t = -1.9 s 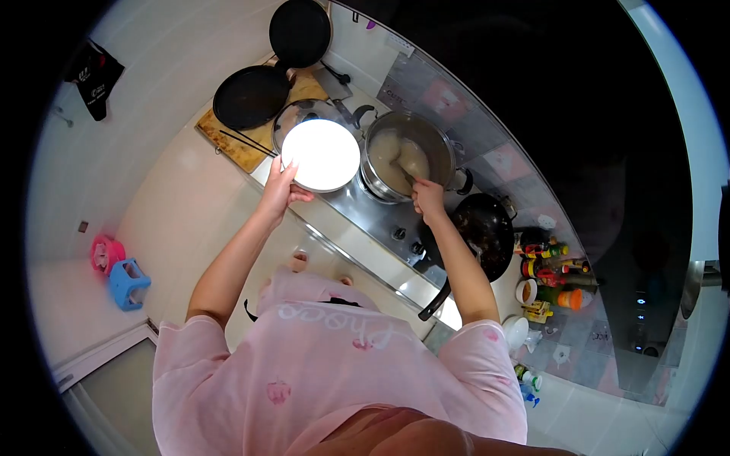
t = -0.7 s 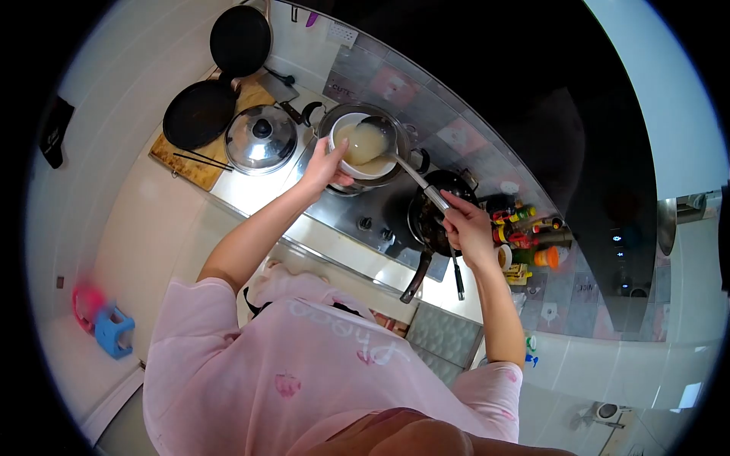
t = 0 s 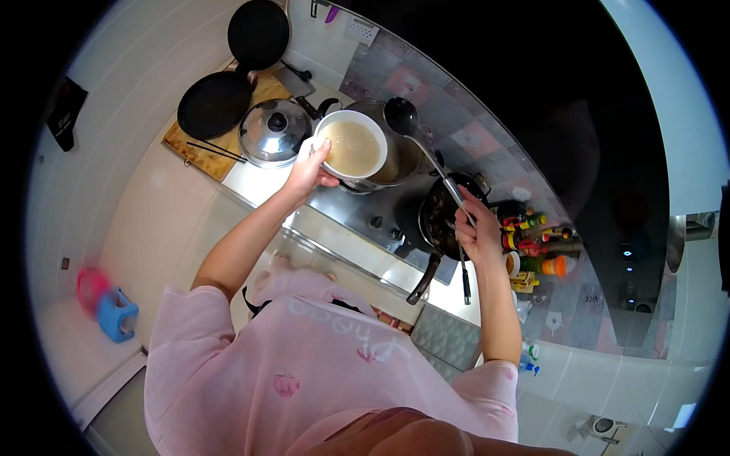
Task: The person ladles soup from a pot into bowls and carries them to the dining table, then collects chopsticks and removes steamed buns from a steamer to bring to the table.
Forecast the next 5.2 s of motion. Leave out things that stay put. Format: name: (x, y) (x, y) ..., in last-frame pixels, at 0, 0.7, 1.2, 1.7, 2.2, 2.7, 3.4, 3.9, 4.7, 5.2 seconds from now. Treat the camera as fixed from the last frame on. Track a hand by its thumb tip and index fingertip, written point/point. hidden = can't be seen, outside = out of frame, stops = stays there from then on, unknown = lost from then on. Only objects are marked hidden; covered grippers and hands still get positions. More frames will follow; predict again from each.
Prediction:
large white bowl: (350, 145) (290, 151) (306, 150) (359, 148) (378, 146) (355, 146) (290, 155) (296, 157) (371, 148) (368, 146)
long-handled ladle: (431, 157) (376, 167) (399, 168) (441, 165) (453, 165) (436, 157) (383, 169) (387, 167) (429, 175) (423, 167)
left hand: (329, 141)/(328, 144) (263, 153)/(267, 157) (279, 151)/(282, 153) (338, 140)/(337, 144) (355, 135)/(355, 141) (327, 136)/(333, 146) (252, 148)/(265, 151) (257, 152)/(268, 151) (344, 133)/(349, 144) (339, 130)/(345, 139)
right hand: (463, 204)/(457, 187) (390, 177)/(387, 170) (424, 191)/(419, 180) (486, 203)/(476, 189) (476, 229)/(477, 203) (473, 206)/(462, 189) (397, 180)/(396, 172) (407, 188)/(404, 178) (474, 212)/(466, 198) (459, 229)/(458, 207)

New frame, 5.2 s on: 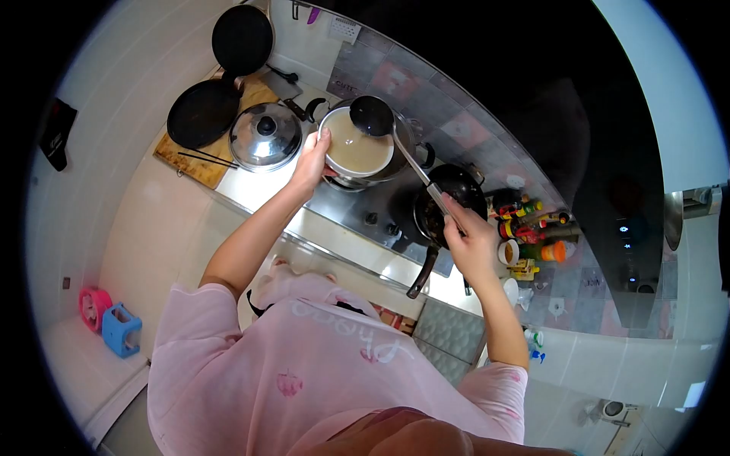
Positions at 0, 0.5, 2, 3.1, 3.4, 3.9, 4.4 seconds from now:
large white bowl: (356, 142) (315, 148) (347, 181) outside outside outside outside
long-handled ladle: (409, 158) (402, 159) (380, 146) hidden hidden hidden hidden
left hand: (326, 128)/(333, 138) (283, 146)/(289, 146) (320, 156)/(329, 157) outside outside outside outside
right hand: (452, 218)/(450, 196) (423, 177)/(420, 167) (385, 212)/(397, 192) outside outside outside outside

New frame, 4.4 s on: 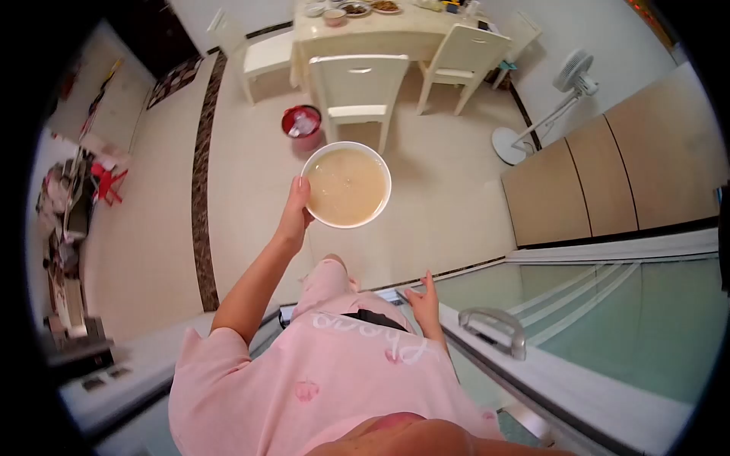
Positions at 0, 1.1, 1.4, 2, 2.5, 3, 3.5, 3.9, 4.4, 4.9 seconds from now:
large white bowl: (346, 185) (442, 15) outside outside outside outside outside outside outside hidden
left hand: (302, 179)/(315, 177) (430, 1)/(431, 8) outside outside outside outside outside (401, 13)/(404, 15) (434, 89)/(436, 92) (393, 224)/(395, 219)
right hand: (409, 291)/(423, 275) (490, 77)/(500, 76) (471, 15)/(478, 7) outside outside outside outside outside (419, 43)/(419, 46) (374, 155)/(375, 162)

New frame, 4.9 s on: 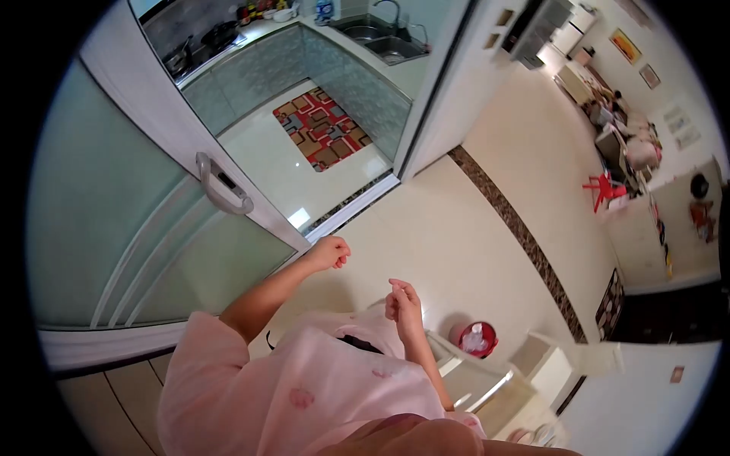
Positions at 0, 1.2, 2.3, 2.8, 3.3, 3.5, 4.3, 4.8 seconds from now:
small white bowl: (283, 14) (283, 14) (282, 15) (281, 4) outside outside (368, 18) (282, 17)
small white bowl: hidden hidden hidden (280, 16) (280, 9) (290, 7) (331, 2) (258, 22)
left hand: (346, 251)/(347, 257) (274, 50)/(275, 54) (272, 27)/(272, 30) (278, 18)/(281, 20) (277, 11)/(279, 14) (283, 10)/(284, 14) (326, 7)/(329, 4) (256, 29)/(252, 31)
right hand: (397, 288)/(392, 285) (298, 41)/(297, 50) (287, 18)/(287, 19) (287, 7)/(289, 4) outside (312, 5)/(320, 1) (369, 22)/(372, 26) (287, 19)/(291, 20)

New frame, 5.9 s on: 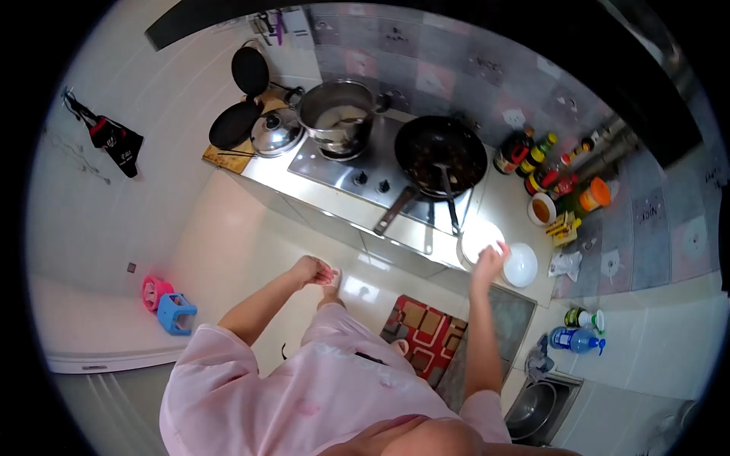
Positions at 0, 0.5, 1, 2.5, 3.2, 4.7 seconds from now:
long-handled ladle: (352, 120) (335, 115) (323, 117) (342, 109) hidden (488, 207)
steel soup pot with black handles: (338, 115) (338, 115) (338, 115) (338, 115) (335, 120) (439, 211)
left hand: (325, 265)/(330, 270) (250, 190)/(256, 186) (278, 116)/(278, 112) (282, 109)/(281, 95) (295, 103)/(295, 103) (363, 125)/(346, 136)
right hand: (488, 247)/(489, 244) (339, 113)/(352, 112) (330, 116)/(331, 119) (338, 112)/(342, 115) (365, 101)/(374, 102) (514, 262)/(526, 271)

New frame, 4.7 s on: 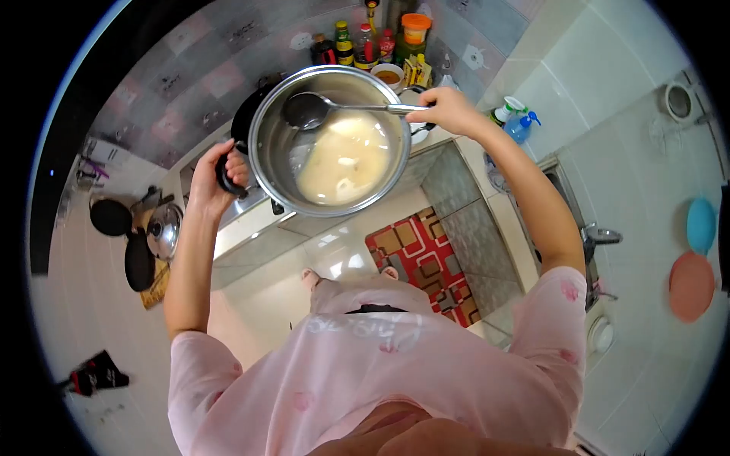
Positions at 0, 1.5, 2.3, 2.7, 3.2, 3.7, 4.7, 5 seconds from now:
long-handled ladle: (358, 107) (225, 139) (217, 147) (200, 183) (200, 183) (200, 183) (213, 160) (223, 147)
steel soup pot with black handles: (330, 141) (210, 162) (203, 164) stops
small white bowl: (392, 140) (392, 140) (392, 140) (392, 140) (392, 165) (243, 277) (179, 273) (169, 262)
left hand: (228, 139)/(224, 157) (163, 179)/(165, 181) (179, 207)/(179, 211) (363, 205)/(361, 199) (385, 177)/(378, 169) (251, 298)/(239, 294) (183, 292)/(180, 288) (171, 282)/(170, 278)
right hand: (409, 118)/(423, 117) (234, 136)/(246, 128) (230, 139)/(228, 134) (317, 157)/(312, 141) (416, 160)/(412, 152) (184, 193)/(192, 189) (199, 162)/(201, 166) (211, 154)/(213, 148)

